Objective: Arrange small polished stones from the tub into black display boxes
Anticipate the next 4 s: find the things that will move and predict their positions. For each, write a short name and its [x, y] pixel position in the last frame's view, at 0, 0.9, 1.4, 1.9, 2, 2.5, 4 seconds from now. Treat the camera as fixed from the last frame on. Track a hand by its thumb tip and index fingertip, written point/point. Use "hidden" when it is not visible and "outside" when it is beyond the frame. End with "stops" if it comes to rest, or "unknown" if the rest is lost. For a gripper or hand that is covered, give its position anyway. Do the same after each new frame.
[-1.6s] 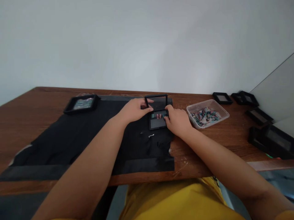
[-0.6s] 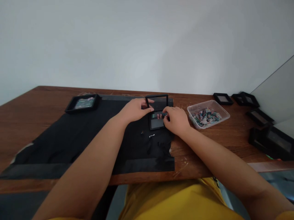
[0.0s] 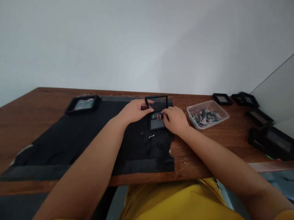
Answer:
left hand: [152, 110]/[154, 104] [152, 110]/[154, 104] [152, 110]/[153, 104] [152, 110]/[154, 104] [152, 110]/[154, 104] [152, 110]/[154, 104] [161, 107]/[161, 105]
right hand: [165, 115]/[161, 114] [162, 116]/[161, 113] [163, 117]/[162, 116] [185, 101]/[183, 101] [190, 102]/[189, 102] [198, 116]/[200, 116] [159, 110]/[164, 110]

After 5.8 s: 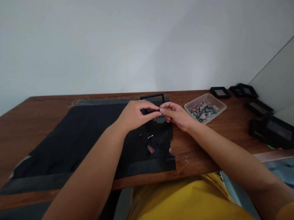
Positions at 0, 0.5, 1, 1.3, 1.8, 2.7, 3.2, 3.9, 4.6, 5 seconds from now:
left hand: [161, 113]/[159, 111] [162, 114]/[160, 112] [160, 120]/[157, 115] [158, 124]/[154, 120] [154, 122]/[153, 123] [146, 135]/[143, 132] [151, 127]/[143, 130] [152, 124]/[145, 127] [151, 120]/[147, 124] [154, 123]/[149, 126]
right hand: [156, 110]/[161, 108] [157, 109]/[161, 109] [158, 110]/[163, 111] [158, 110]/[163, 110] [156, 113]/[162, 111] [157, 115]/[162, 113] [158, 120]/[161, 118] stops

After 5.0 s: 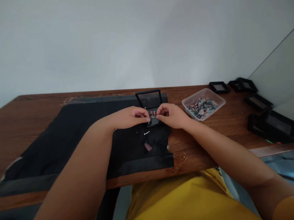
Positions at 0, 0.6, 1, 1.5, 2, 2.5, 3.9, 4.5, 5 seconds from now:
left hand: [151, 120]/[147, 123] [149, 120]/[144, 120] [153, 118]/[151, 118] [153, 123]/[151, 123] [150, 123]/[151, 124] [144, 121]/[150, 122] [147, 123]/[138, 123] [146, 122]/[140, 122] [147, 124]/[144, 126]

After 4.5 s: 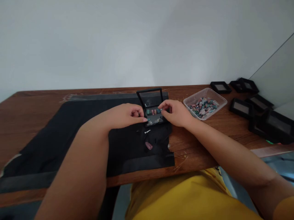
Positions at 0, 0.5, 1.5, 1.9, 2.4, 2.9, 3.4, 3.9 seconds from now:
left hand: [147, 121]/[141, 121] [148, 123]/[144, 125] [151, 123]/[149, 119] [151, 122]/[149, 117] [156, 122]/[158, 120] [154, 122]/[155, 119] [145, 120]/[140, 120] [140, 131]/[139, 127]
right hand: [162, 112]/[158, 110] [162, 116]/[158, 115] [159, 115]/[155, 114] [161, 115]/[157, 116] [164, 116]/[158, 115] [164, 118]/[160, 118] [162, 119]/[161, 120] [161, 120]/[160, 120]

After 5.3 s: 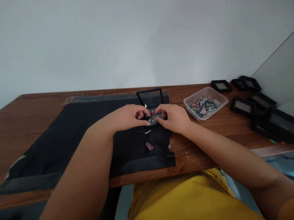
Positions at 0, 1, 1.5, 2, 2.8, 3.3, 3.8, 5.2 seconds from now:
left hand: [150, 124]/[147, 119] [149, 124]/[146, 119] [152, 121]/[148, 119] [152, 121]/[151, 118] [152, 121]/[147, 120] [153, 120]/[150, 120] [152, 117]/[149, 115] [138, 133]/[133, 131]
right hand: [157, 118]/[156, 115] [160, 119]/[158, 118] [159, 117]/[158, 117] [159, 115]/[159, 115] [160, 120]/[157, 119] [160, 120]/[159, 117] [159, 116]/[159, 115] [158, 103]/[161, 104]

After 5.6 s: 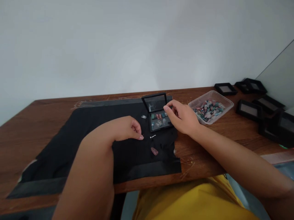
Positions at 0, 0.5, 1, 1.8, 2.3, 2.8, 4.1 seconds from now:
pink patterned stone: [154, 151] [154, 151] [155, 150] hidden hidden [159, 117] hidden
left hand: [141, 138]/[136, 138] [141, 131]/[135, 127] unknown
right hand: [164, 106]/[165, 110] [160, 111]/[164, 116] [153, 157]/[151, 151] [170, 115]/[165, 115] [172, 119]/[169, 120] [170, 114]/[167, 112] [165, 118]/[161, 119]

